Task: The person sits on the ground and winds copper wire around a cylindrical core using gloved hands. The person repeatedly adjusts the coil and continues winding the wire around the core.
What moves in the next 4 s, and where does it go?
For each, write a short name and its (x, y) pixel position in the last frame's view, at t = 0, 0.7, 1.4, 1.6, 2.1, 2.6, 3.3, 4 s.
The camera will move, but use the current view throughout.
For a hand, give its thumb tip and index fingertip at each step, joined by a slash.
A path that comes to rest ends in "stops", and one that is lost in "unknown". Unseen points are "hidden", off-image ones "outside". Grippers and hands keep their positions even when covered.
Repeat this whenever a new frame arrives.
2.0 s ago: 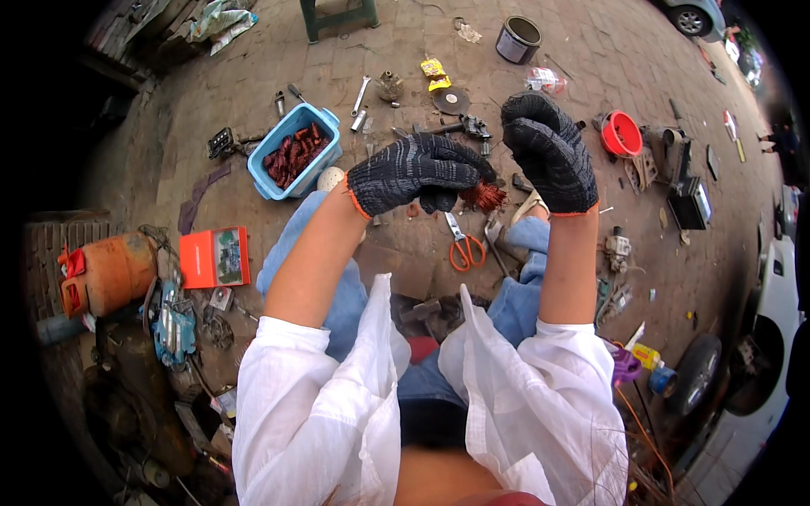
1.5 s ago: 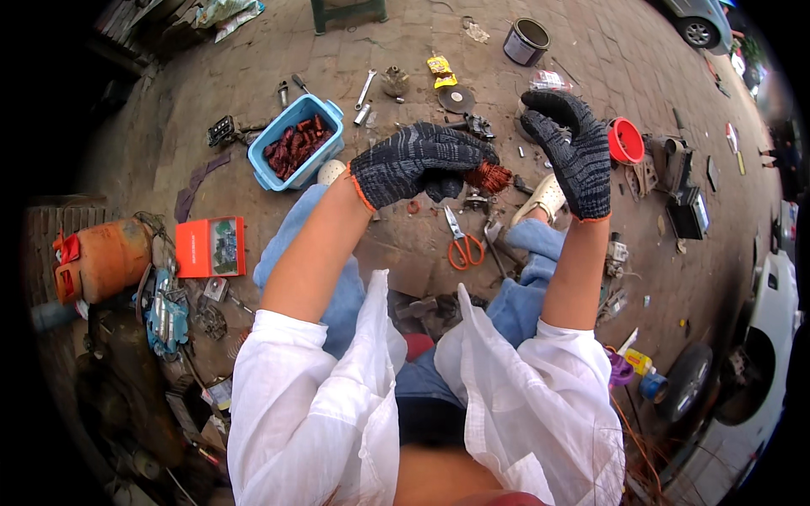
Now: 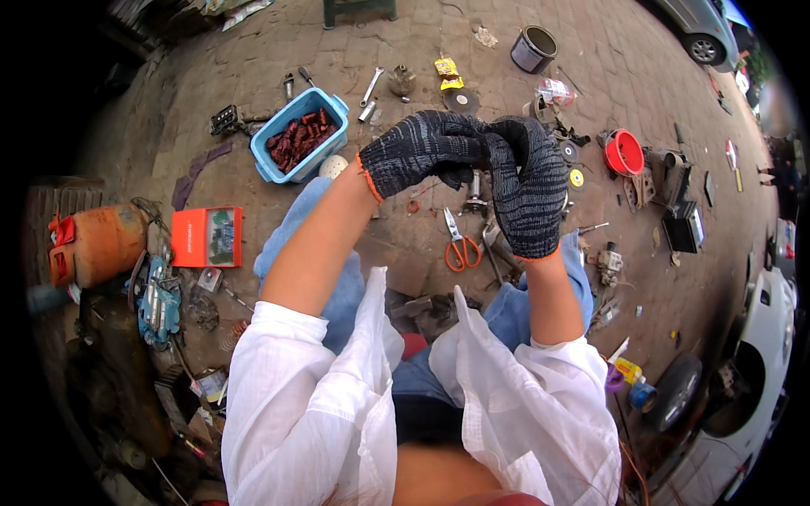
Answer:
wound copper wire bundle: (478, 149) (489, 154) (470, 116) (472, 107) (481, 116) (482, 112) (486, 131) (487, 198)
left hand: (481, 146)/(492, 143) (492, 160)/(499, 142) (469, 122)/(472, 105) (462, 104)/(473, 99) (475, 113)/(483, 103) (459, 107)/(472, 104) (484, 136)/(492, 121) (481, 211)/(506, 149)
right hand: (491, 144)/(497, 131) (564, 142)/(567, 100) (511, 132)/(513, 124) (481, 148)/(478, 139) (478, 156)/(470, 149) (478, 144)/(474, 134) (490, 148)/(474, 135) (502, 137)/(495, 133)

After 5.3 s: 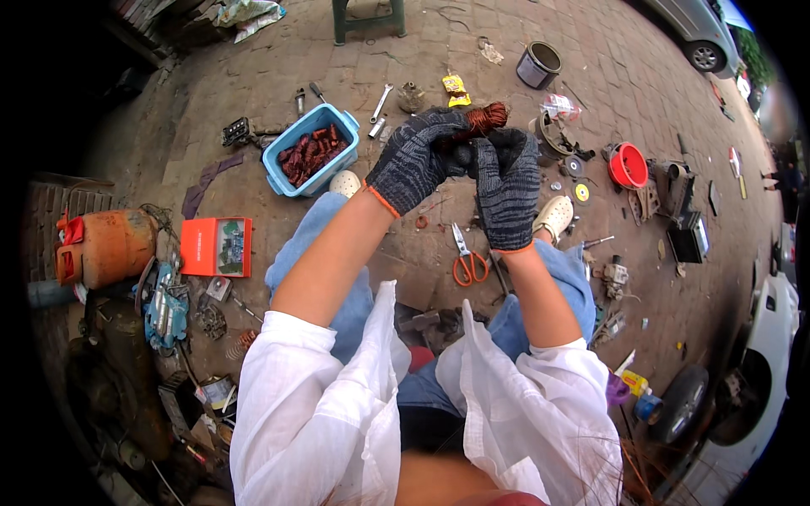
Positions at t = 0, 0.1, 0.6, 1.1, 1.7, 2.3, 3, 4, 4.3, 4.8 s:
wound copper wire bundle: (476, 121) (474, 124) (477, 122) (483, 130) (488, 129) (485, 128) (489, 168) (499, 179) (492, 170) (470, 143)
left hand: (453, 119)/(461, 118) (455, 116)/(463, 114) (452, 106)/(471, 115) (454, 108)/(482, 114) (461, 113)/(479, 116) (458, 110)/(482, 114) (497, 161)/(498, 151) (494, 161)/(495, 159) (494, 163)/(491, 152) (488, 149)/(484, 129)
right hand: (478, 147)/(488, 136) (478, 146)/(488, 138) (484, 148)/(489, 135) (518, 137)/(509, 124) (516, 142)/(507, 129) (504, 147)/(496, 139) (516, 149)/(509, 143) (498, 176)/(494, 144) (513, 149)/(503, 144) (514, 150)/(513, 133)

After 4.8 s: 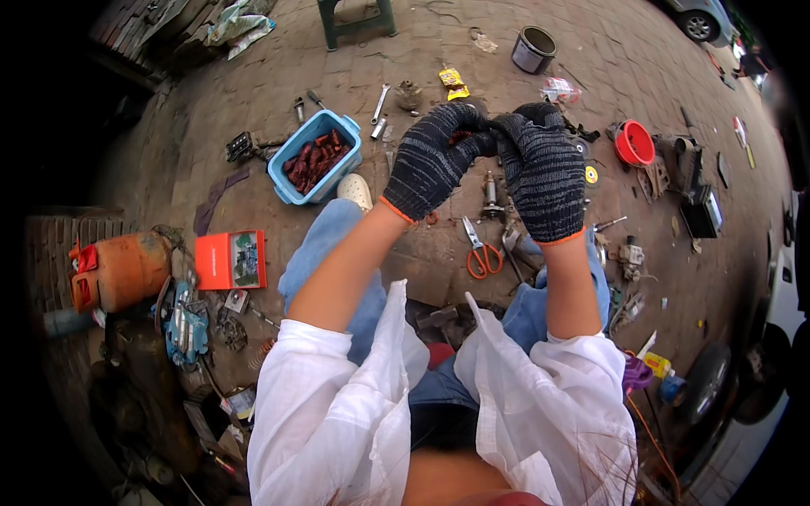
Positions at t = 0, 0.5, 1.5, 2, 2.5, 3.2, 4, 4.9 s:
wound copper wire bundle: (466, 135) (457, 111) (460, 109) (484, 163) (450, 118) (475, 168) (475, 167) (462, 143)
left hand: (484, 139)/(478, 119) (452, 102)/(449, 81) (439, 92)/(445, 83) (484, 139)/(483, 141) (453, 105)/(452, 109) (474, 142)/(470, 144) (463, 135)/(467, 141) (460, 123)/(454, 124)
right hand: (510, 138)/(508, 121) (509, 142)/(509, 124) (482, 160)/(476, 149) (509, 130)/(506, 116) (482, 139)/(483, 131) (492, 132)/(499, 121) (498, 131)/(500, 122) (483, 134)/(486, 126)

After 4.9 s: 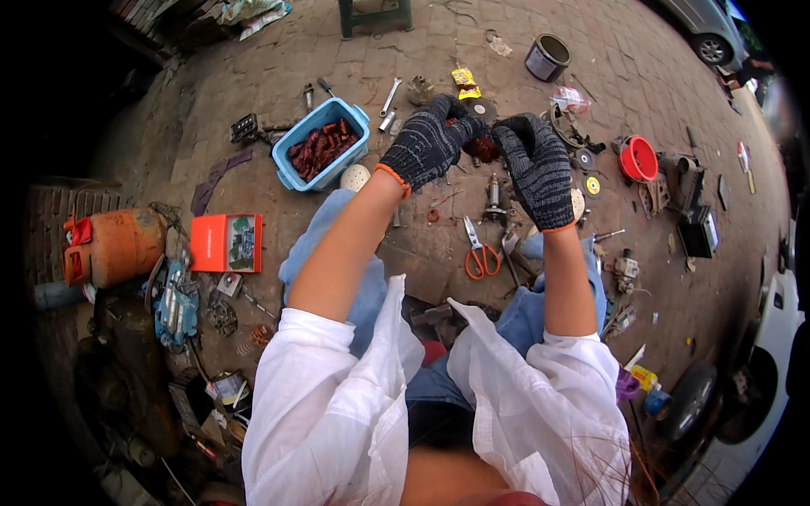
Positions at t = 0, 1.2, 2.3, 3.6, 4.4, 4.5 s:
wound copper wire bundle: (478, 143) (487, 135) (487, 108) (476, 163) (475, 125) (474, 125)
left hand: (479, 123)/(472, 124) (494, 154)/(489, 114) (473, 133)/(469, 108) (472, 108)/(471, 102) (473, 141)/(473, 98) (472, 136)/(472, 101)
right hand: (501, 137)/(503, 129) (520, 134)/(528, 124) (486, 155)/(485, 142) (484, 153)/(490, 143) (469, 164)/(467, 153) (471, 163)/(470, 151)

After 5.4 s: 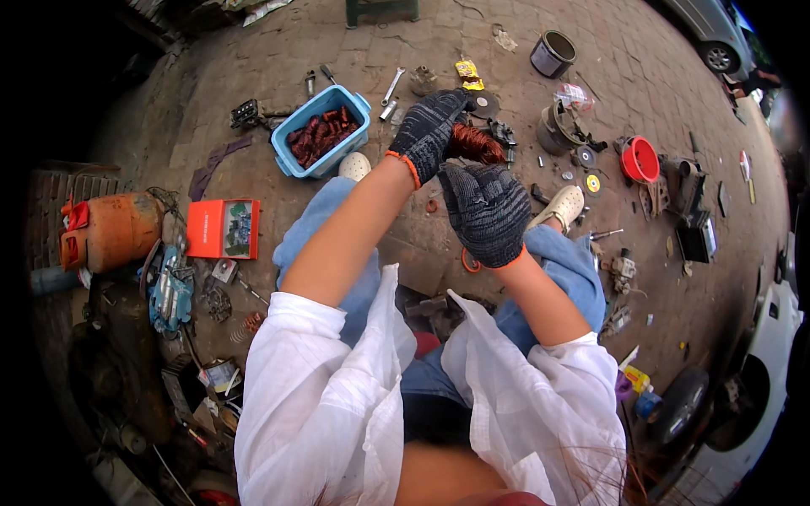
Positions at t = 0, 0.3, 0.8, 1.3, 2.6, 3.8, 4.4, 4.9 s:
wound copper wire bundle: (475, 143) (473, 138) (472, 170) (459, 162) (493, 143) hidden (528, 127) (539, 138)
left hand: (467, 126)/(469, 101) (468, 78)/(493, 112) (472, 121)/(484, 94) (468, 109)/(467, 105) (479, 141)/(488, 115) (498, 117)/(508, 117) (510, 125)/(510, 108) (501, 137)/(514, 118)
right hand: (455, 183)/(451, 166) (469, 172)/(470, 149) (488, 152)/(490, 142) (449, 171)/(468, 146) (509, 164)/(503, 136) (515, 141)/(514, 118) (546, 130)/(543, 113) (513, 148)/(525, 124)

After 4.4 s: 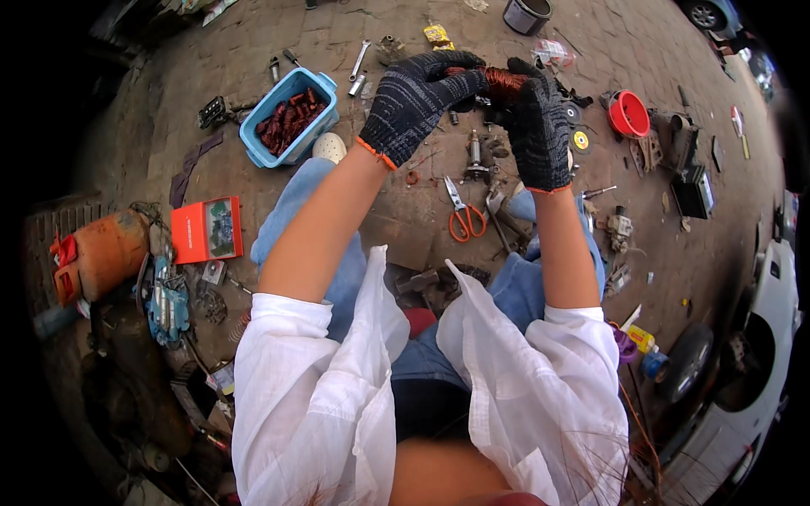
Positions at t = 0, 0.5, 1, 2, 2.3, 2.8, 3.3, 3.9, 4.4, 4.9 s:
wound copper wire bundle: (494, 82) (506, 93) (501, 98) (413, 234) (411, 243) (405, 245) stops
loose tangled copper wire coil: hidden hidden hidden hidden hidden hidden (420, 158) (478, 110) (483, 112) (496, 112)
left hand: (476, 83)/(476, 65) (468, 97)/(481, 76) (483, 100)/(480, 81) (414, 239)/(405, 230) (408, 256)/(406, 240) (399, 236)/(390, 214) (409, 178)/(413, 151) (472, 143)/(474, 119) (473, 142)/(470, 106) (442, 108)/(446, 101)
right hand: (519, 85)/(515, 68) (483, 108)/(495, 81) (482, 114)/(493, 87) (456, 206)/(461, 211) (446, 202)/(445, 206) (433, 197)/(435, 198) (438, 152)/(430, 148) (478, 119)/(475, 99) (492, 119)/(483, 111) (520, 109)/(505, 104)

